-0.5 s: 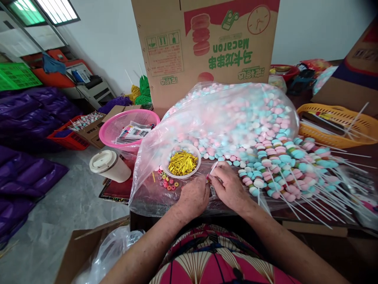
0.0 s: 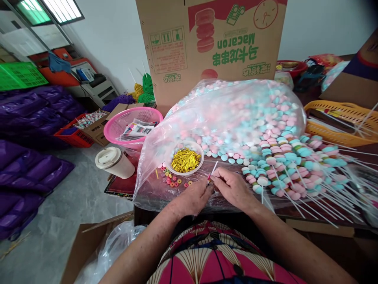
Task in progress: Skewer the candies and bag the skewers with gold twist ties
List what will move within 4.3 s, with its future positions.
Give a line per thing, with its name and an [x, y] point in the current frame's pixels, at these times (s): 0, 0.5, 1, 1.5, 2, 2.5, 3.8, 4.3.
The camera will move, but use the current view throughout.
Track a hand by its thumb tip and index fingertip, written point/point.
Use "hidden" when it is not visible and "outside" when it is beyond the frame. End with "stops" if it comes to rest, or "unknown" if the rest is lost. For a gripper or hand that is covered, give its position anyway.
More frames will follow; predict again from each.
pink and blue candy skewer: [209, 184] [197, 207] [195, 206] [160, 206] [170, 201] [164, 201] [196, 195] [193, 211]
clear printed candy wrapper: [209, 185] [196, 208] [195, 206] [160, 209] [169, 204] [163, 203] [195, 197] [192, 214]
gold twist tie: hidden hidden hidden hidden hidden hidden [204, 176] [201, 192]
left hand: [214, 186]/[217, 189] [214, 194]/[210, 201] [190, 205]/[194, 205] [163, 187]/[166, 193] [172, 181]/[173, 185] [164, 182]/[167, 186] [203, 179]/[201, 185] [201, 196]/[207, 189]
right hand: [211, 178]/[217, 187] [214, 187]/[203, 187] [195, 190]/[201, 204] [189, 158]/[184, 158] [186, 159]/[185, 160] [181, 160]/[182, 157] [205, 180]/[199, 176] [201, 198]/[191, 195]

